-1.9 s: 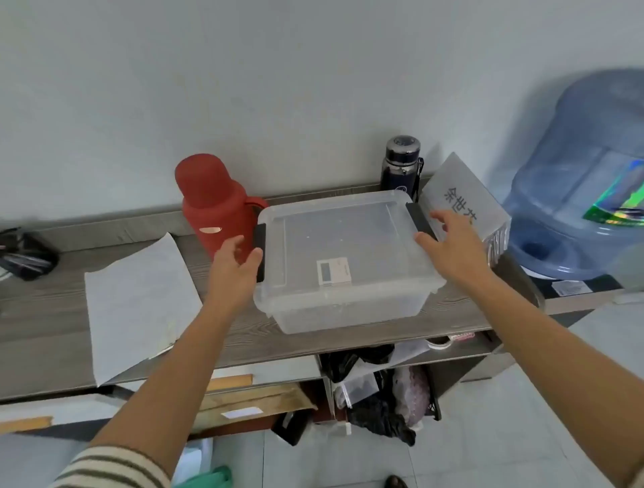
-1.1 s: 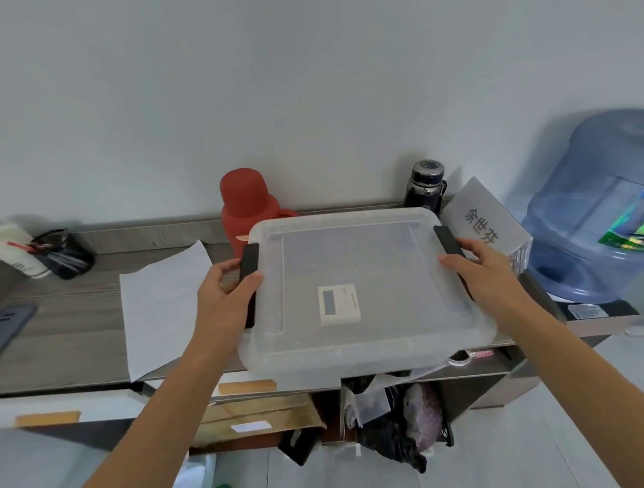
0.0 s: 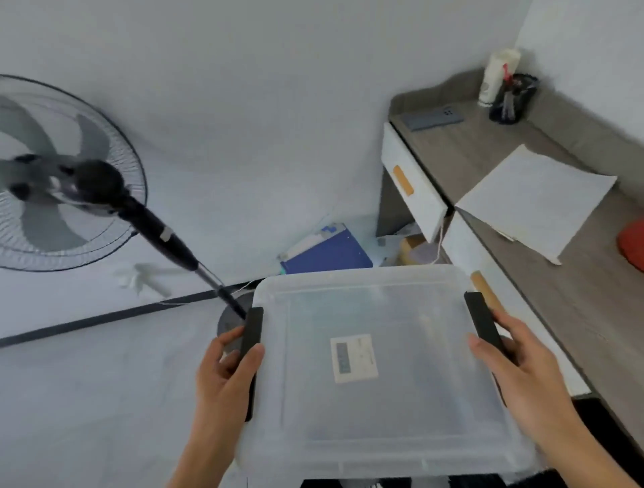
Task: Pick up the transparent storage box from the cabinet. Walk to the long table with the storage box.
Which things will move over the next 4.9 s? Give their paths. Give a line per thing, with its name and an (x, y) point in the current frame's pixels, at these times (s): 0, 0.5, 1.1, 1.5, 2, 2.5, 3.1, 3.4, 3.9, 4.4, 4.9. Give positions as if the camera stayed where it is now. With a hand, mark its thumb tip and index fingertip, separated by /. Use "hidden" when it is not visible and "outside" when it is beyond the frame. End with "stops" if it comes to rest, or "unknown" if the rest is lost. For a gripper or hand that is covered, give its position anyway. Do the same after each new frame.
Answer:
transparent storage box with black latches: (374, 374) outside outside outside outside outside outside outside outside outside outside
transparent box lid: (374, 362) outside outside outside outside outside outside outside outside outside outside
small white box with display: (354, 358) outside outside outside outside outside outside outside outside outside outside
left hand: (260, 347)/(254, 329) outside outside outside outside outside outside outside outside outside outside
right hand: (471, 338)/(478, 305) (153, 429)/(154, 391) outside outside outside outside outside outside outside outside outside

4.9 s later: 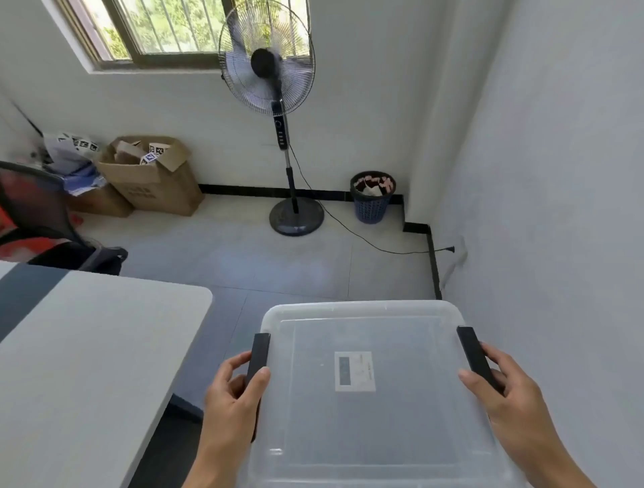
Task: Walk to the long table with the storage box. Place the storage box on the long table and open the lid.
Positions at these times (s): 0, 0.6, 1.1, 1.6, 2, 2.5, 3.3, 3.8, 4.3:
transparent storage box with black latches: (370, 397) (287, 227) (243, 176) (176, 165) (104, 178) (24, 224) (37, 306) (50, 309) (50, 309)
transparent box lid: (369, 390) (283, 215) (238, 164) (169, 155) (93, 169) (10, 216) (23, 301) (32, 308) (32, 308)
small white box with display: (354, 371) (277, 221) (235, 174) (163, 171) (88, 189) (14, 246) (32, 337) (43, 343) (43, 343)
left hand: (269, 366)/(259, 348) (214, 214)/(209, 210) (183, 166)/(177, 165) (126, 167)/(117, 168) (46, 188)/(37, 190) outside (46, 304)/(47, 324) (68, 308)/(71, 328) (75, 307)/(81, 314)
right hand: (457, 371)/(463, 343) (324, 186)/(328, 173) (268, 136)/(269, 126) (179, 125)/(173, 121) (98, 138)/(87, 133) outside outside outside outside

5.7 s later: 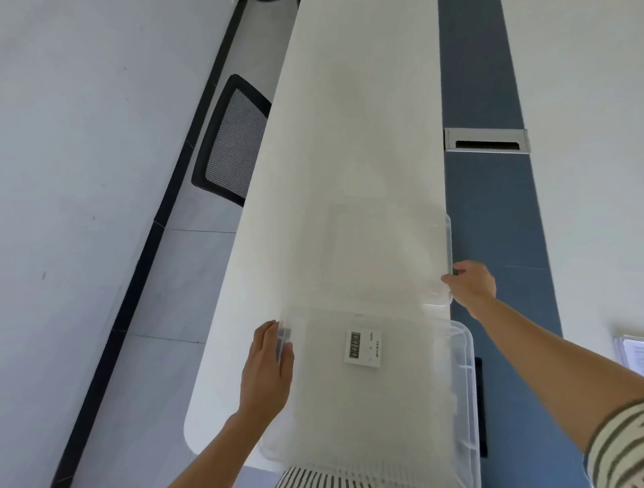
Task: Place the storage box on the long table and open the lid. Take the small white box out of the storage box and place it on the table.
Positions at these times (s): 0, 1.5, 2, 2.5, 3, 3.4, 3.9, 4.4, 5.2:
small white box with display: (363, 346) (368, 361) (371, 377) (371, 390) (387, 426) (429, 424) (474, 393) (537, 304) (539, 276)
left hand: (289, 342)/(281, 324) (340, 367)/(355, 359) (362, 433)/(365, 390) (344, 432)/(359, 431) outside/(372, 405) outside/(426, 400) (444, 378)/(456, 364) (422, 313)/(418, 297) (388, 317)/(373, 309)
right hand: (446, 279)/(447, 273) (341, 411)/(368, 352) (387, 392)/(387, 371) (374, 422)/(374, 388) (423, 431)/(392, 416) (466, 441)/(438, 433) (509, 449)/(495, 366) (535, 321)/(569, 305) (530, 272)/(588, 285)

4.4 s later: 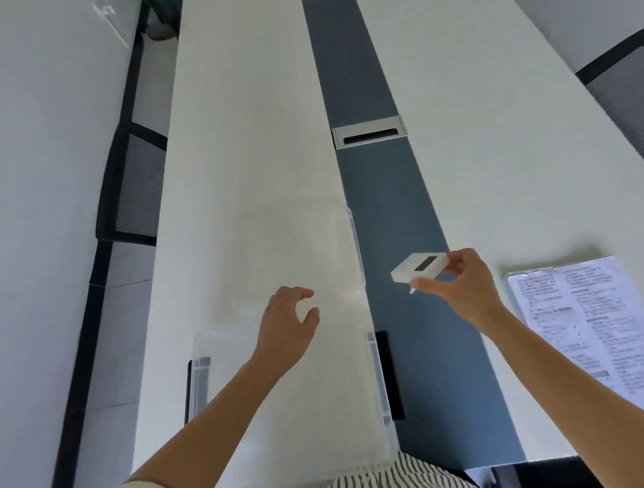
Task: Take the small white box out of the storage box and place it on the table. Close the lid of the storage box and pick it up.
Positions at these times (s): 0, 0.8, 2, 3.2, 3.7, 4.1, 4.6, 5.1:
transparent box lid: (297, 257) (297, 257) (299, 260) (277, 309) (294, 394) (295, 391) (295, 385) (286, 388)
small white box with display: (420, 268) (430, 242) stops
left hand: (315, 306)/(313, 291) (289, 318)/(283, 314) (200, 392)/(195, 372) (163, 390)/(194, 401) (191, 420)/(184, 396) (195, 416)/(183, 392) (199, 410)/(197, 409) (192, 404)/(190, 397)
right hand: (411, 285)/(438, 262) (413, 241)/(466, 239) (361, 258)/(365, 264) (342, 290)/(338, 299) (371, 401)/(385, 406) (367, 412)/(390, 374) (352, 377)/(372, 381) (350, 379)/(368, 386)

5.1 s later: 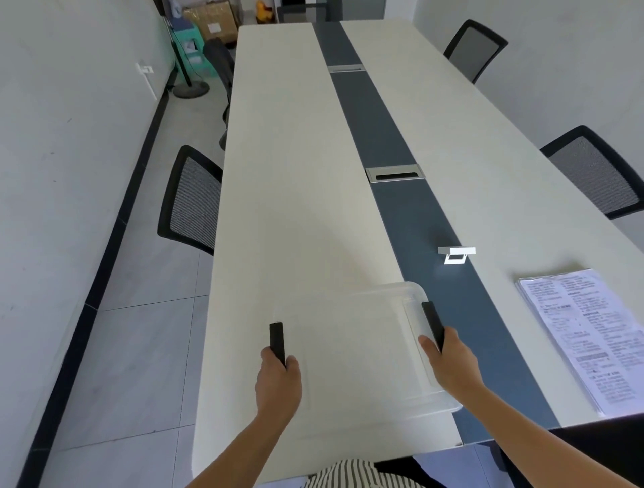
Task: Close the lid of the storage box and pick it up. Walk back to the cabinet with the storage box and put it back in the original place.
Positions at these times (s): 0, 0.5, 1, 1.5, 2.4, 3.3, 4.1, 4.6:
transparent storage box with black latches: (360, 360) (345, 383) outside outside outside (26, 119) (82, 34) (125, 8)
transparent box lid: (360, 352) (342, 371) outside outside outside (38, 125) (90, 41) (130, 15)
left hand: (287, 356)/(279, 355) (252, 383)/(232, 355) outside outside outside outside (47, 28)/(46, 24) (97, 1)/outside
right hand: (423, 336)/(437, 343) (413, 348)/(422, 310) outside/(304, 432) outside outside (68, 108)/(86, 100) (109, 26)/(120, 21) (147, 2)/outside

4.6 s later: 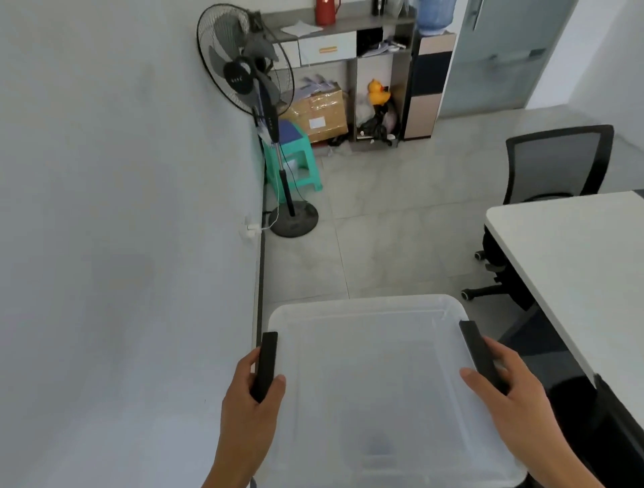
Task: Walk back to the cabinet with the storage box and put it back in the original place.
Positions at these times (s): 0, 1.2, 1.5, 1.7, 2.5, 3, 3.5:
transparent storage box with black latches: (380, 394) (368, 95) (373, 67) (374, 61) (385, 19) outside (362, 1)
transparent box lid: (379, 387) (368, 93) (373, 65) (374, 59) (385, 18) outside outside
left hand: (281, 372)/(267, 344) (333, 92)/(329, 84) (340, 67)/(337, 61) (345, 59)/(341, 54) (360, 19)/(356, 16) outside outside
right hand: (459, 368)/(472, 337) (400, 89)/(407, 81) (402, 59)/(407, 54) (400, 52)/(405, 48) (405, 10)/(409, 8) outside outside

